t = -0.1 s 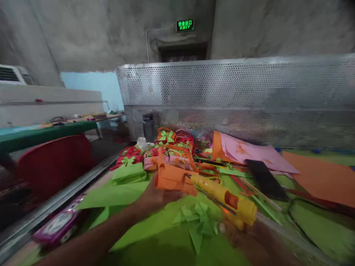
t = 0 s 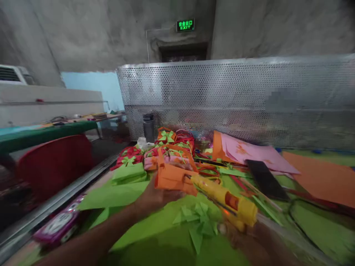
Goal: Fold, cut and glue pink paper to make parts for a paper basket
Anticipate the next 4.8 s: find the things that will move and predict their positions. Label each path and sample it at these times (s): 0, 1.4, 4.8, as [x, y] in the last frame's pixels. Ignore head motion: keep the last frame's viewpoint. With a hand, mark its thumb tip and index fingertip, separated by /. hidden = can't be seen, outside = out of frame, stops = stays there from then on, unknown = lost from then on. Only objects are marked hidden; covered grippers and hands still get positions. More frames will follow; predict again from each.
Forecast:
orange paper basket: [174, 179] [176, 177] [189, 203]
yellow hot glue gun: [227, 200] [235, 195] [282, 218]
left hand: [188, 194]/[187, 173] [184, 191]/[186, 177] [192, 218]/[201, 191]
right hand: [218, 225]/[219, 218] [224, 203]/[223, 187] [210, 217]/[210, 213]

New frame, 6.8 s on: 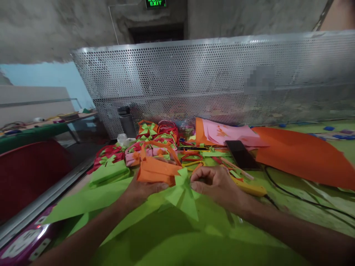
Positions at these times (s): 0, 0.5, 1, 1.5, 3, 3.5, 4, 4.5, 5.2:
orange paper basket: [159, 171] [167, 191] [166, 201] [167, 204] [168, 202] [168, 202] [169, 200] stops
green paper bow: [184, 191] [186, 211] [187, 203] [183, 208] [182, 208] [181, 207] [180, 206] stops
left hand: [169, 184]/[169, 167] [178, 205]/[179, 179] [172, 217]/[182, 187] [176, 217]/[183, 189] [179, 212]/[182, 187] [180, 209]/[183, 187] [181, 212]/[183, 186] [185, 212]/[185, 186] [181, 214]/[186, 185]
right hand: [193, 184]/[194, 187] [194, 196]/[194, 209] [191, 197]/[195, 199] [195, 195]/[196, 199] [191, 190]/[192, 198] [190, 191]/[191, 197] [189, 190]/[192, 195] [191, 187]/[192, 194] [191, 189]/[192, 192]

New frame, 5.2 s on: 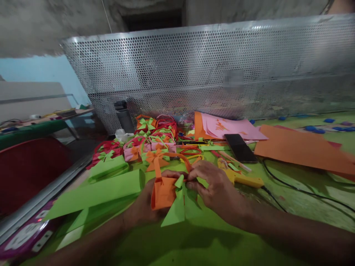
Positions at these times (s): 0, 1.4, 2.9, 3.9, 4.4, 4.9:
orange paper basket: [168, 191] [168, 193] [171, 183] [180, 174] [178, 167] [177, 169]
green paper bow: [179, 196] [181, 198] [181, 189] [183, 182] [181, 171] [180, 174]
left hand: [178, 205]/[183, 178] [176, 207]/[182, 180] [172, 199]/[173, 170] [169, 166]/[170, 163] [163, 165]/[167, 163] [162, 163]/[166, 161]
right hand: [188, 181]/[189, 185] [185, 185]/[189, 183] [188, 162]/[189, 163] [191, 165]/[194, 158] [192, 157]/[192, 163] [190, 161]/[194, 167]

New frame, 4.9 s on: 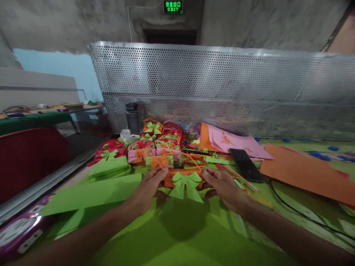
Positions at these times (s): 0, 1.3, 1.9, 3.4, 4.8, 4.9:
orange paper basket: [183, 178] [188, 185] [188, 187] [183, 179] [186, 173] [187, 171]
green paper bow: [186, 184] [194, 192] [193, 194] [187, 182] [189, 177] [190, 174]
left hand: [169, 170]/[172, 168] [175, 172]/[171, 176] [178, 174]/[173, 177] [166, 166]/[172, 167] [168, 164]/[167, 157] [170, 167]/[167, 153]
right hand: [199, 171]/[200, 178] [205, 169]/[207, 175] [203, 170]/[206, 177] [204, 186]/[196, 166] [204, 187]/[199, 169] [205, 186]/[201, 167]

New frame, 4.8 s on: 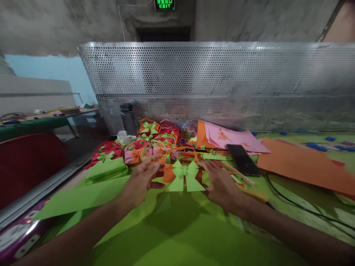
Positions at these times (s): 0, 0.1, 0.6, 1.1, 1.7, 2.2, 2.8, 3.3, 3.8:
orange paper basket: [182, 171] [183, 169] [183, 171] [181, 172] [180, 175] [175, 168] [147, 123] [146, 129] [145, 129]
green paper bow: [185, 175] [186, 172] [185, 174] [182, 176] [184, 182] [178, 173] [151, 124] [149, 130] [147, 131]
left hand: [163, 163]/[162, 156] [165, 166]/[162, 152] [170, 178]/[171, 161] [168, 175]/[167, 163] [169, 179]/[169, 166] [163, 169]/[162, 157] [136, 114]/[137, 114] [139, 124]/[139, 124] [140, 125]/[138, 123]
right hand: [201, 184]/[195, 166] [202, 182]/[197, 164] [201, 179]/[196, 164] [199, 181]/[193, 166] [196, 174]/[195, 169] [199, 163]/[197, 163] [198, 171]/[196, 166] [194, 178]/[192, 175] [193, 180]/[192, 175]

